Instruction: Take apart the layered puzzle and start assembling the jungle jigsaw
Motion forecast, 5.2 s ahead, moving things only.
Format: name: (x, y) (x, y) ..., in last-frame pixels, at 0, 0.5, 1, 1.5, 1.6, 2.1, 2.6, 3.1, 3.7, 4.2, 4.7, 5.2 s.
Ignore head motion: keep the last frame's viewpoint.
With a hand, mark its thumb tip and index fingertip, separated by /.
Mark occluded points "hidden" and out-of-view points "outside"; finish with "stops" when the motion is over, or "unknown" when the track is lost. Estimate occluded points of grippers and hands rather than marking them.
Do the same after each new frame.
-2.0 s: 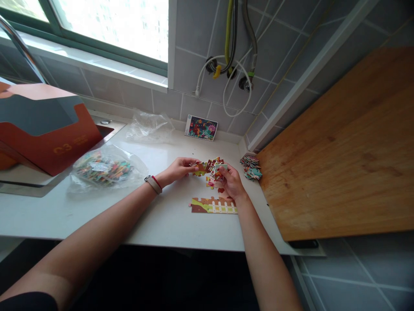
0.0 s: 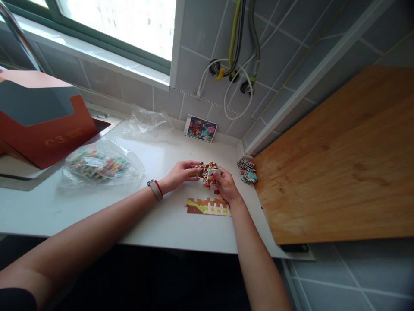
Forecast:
thick stack of colorful puzzle pieces: (209, 173) (214, 169) (225, 166) (227, 166) (226, 166) (224, 167) (223, 168) (221, 168) (221, 168) (209, 173) (207, 174) (224, 167)
cow and fence puzzle section: (214, 200) (214, 200) (214, 200) (214, 190) (214, 190) (216, 191) stops
green and brown puzzle piece: (194, 206) (194, 206) (200, 208) (193, 190) (194, 190) (196, 196) (196, 195) (200, 188) (203, 182) (200, 172) hidden hidden
left hand: (203, 170)/(203, 165) (200, 193)/(194, 183) (201, 215)/(200, 201) (190, 194)/(193, 185) (190, 190)/(193, 186) (205, 191)/(204, 185) (195, 202)/(207, 188) (202, 197)/(206, 187) (209, 190)/(208, 177) (202, 168)/(201, 163) (202, 165)/(203, 159) (200, 178)/(198, 169)
right hand: (213, 172)/(210, 166) (220, 168)/(220, 166) (232, 164)/(232, 166) (234, 163)/(234, 166) (233, 164)/(234, 166) (230, 163)/(231, 167) (228, 164)/(229, 167) (227, 164)/(228, 167) (226, 164)/(227, 166) (215, 172)/(213, 164) (214, 173)/(209, 166) (232, 162)/(229, 165)

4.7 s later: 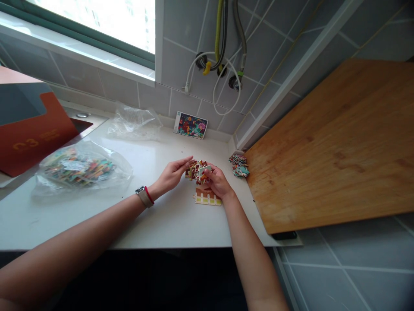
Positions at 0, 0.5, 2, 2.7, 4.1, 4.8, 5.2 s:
thick stack of colorful puzzle pieces: (199, 171) (215, 163) (201, 171) (210, 166) hidden (210, 180) (197, 172)
small clear plastic bag: (135, 122) (135, 122) (135, 122) (135, 122) (225, 180) (216, 182) (200, 172)
left hand: (192, 162)/(194, 156) (192, 176)/(190, 167) (188, 168)/(194, 162) (169, 137)/(155, 124) (228, 201)/(238, 178) (208, 191)/(216, 151) (189, 172)/(191, 165)
right hand: (205, 170)/(201, 163) (223, 158)/(220, 161) (209, 165)/(204, 166) (218, 159)/(216, 163) (212, 164)/(210, 159) (215, 166)/(209, 168) (225, 172)/(210, 161)

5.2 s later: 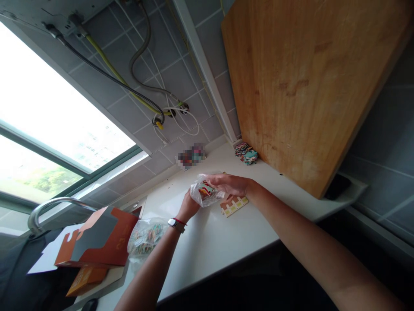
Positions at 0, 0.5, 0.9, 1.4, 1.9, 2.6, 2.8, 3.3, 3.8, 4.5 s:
thick stack of colorful puzzle pieces: (207, 191) (179, 188) (179, 195) stops
small clear plastic bag: (206, 191) (177, 184) (178, 191) stops
cow and fence puzzle section: (234, 202) (234, 202) (234, 202) (234, 202) (226, 200) (223, 202) (222, 202) stops
left hand: (205, 195)/(204, 188) (176, 195)/(166, 187) (210, 205)/(201, 182) (224, 188)/(217, 174) (220, 189)/(217, 177) (219, 187)/(217, 176) (218, 187)/(217, 177) (218, 187)/(215, 176) (219, 187)/(215, 176) (215, 183)/(214, 179)
right hand: (208, 182)/(198, 181) (215, 167)/(209, 167) (222, 168)/(220, 168) (221, 170)/(222, 169) (215, 175)/(217, 173) (213, 181)/(216, 181) (211, 182)/(215, 182) (210, 185)/(215, 185) (212, 183)/(214, 179) (213, 184)/(213, 175)

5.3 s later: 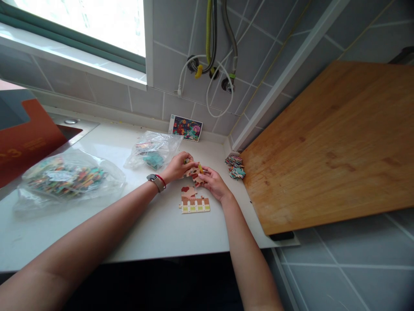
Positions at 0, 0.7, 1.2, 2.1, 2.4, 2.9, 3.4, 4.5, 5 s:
cow and fence puzzle section: (195, 200) (195, 200) (195, 200) (195, 200) (195, 200) (195, 200) (195, 200) (201, 208) (197, 208)
small bunch of brown and yellow puzzle pieces: (196, 170) (197, 169) (195, 171) (202, 171) (198, 172) (198, 171) (208, 166) stops
left hand: (198, 162)/(191, 163) (203, 161)/(195, 165) (196, 157)/(189, 163) (199, 161)/(203, 164) (193, 157)/(199, 159) (192, 156)/(198, 160) (193, 201)/(192, 172) (190, 215)/(197, 200) (192, 217)/(193, 203)
right hand: (198, 175)/(198, 168) (200, 170)/(201, 169) (194, 174)/(195, 172) (195, 172)/(197, 168) (192, 177)/(196, 168) (193, 177)/(197, 172) (204, 168)/(207, 170) stops

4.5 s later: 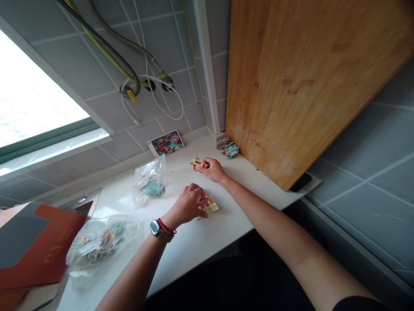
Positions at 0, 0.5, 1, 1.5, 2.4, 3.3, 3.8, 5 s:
cow and fence puzzle section: (208, 206) (204, 209) (196, 214) (186, 193) (189, 196) hidden hidden hidden
small bunch of brown and yellow puzzle pieces: (199, 163) (199, 163) (199, 163) (198, 160) (187, 178) (185, 181) (186, 180) (192, 179)
left hand: (206, 216)/(205, 200) (207, 217)/(202, 204) (204, 210)/(195, 208) (191, 190)/(189, 189) (191, 187)/(186, 186) (174, 178)/(171, 177) (175, 177)/(173, 175) (191, 188)/(190, 182)
right hand: (195, 168)/(199, 167) (194, 168)/(198, 166) (194, 168)/(199, 167) (196, 164)/(195, 161) (188, 180)/(189, 179) (187, 182)/(190, 179) (188, 180)/(192, 178) (192, 188)/(191, 179)

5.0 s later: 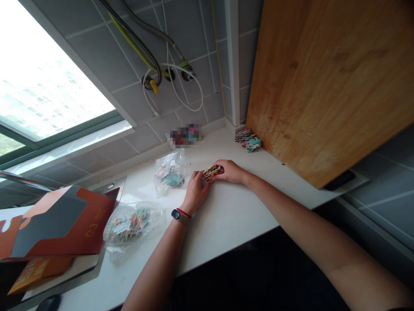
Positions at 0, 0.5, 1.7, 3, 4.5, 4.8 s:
left hand: (211, 180)/(210, 174) (211, 180)/(209, 179) (209, 180)/(209, 165) (210, 178)/(207, 169) stops
right hand: (211, 180)/(210, 171) (212, 181)/(209, 166) (211, 178)/(216, 176) (212, 180)/(212, 173) (217, 166)/(212, 165) (221, 173)/(212, 167)

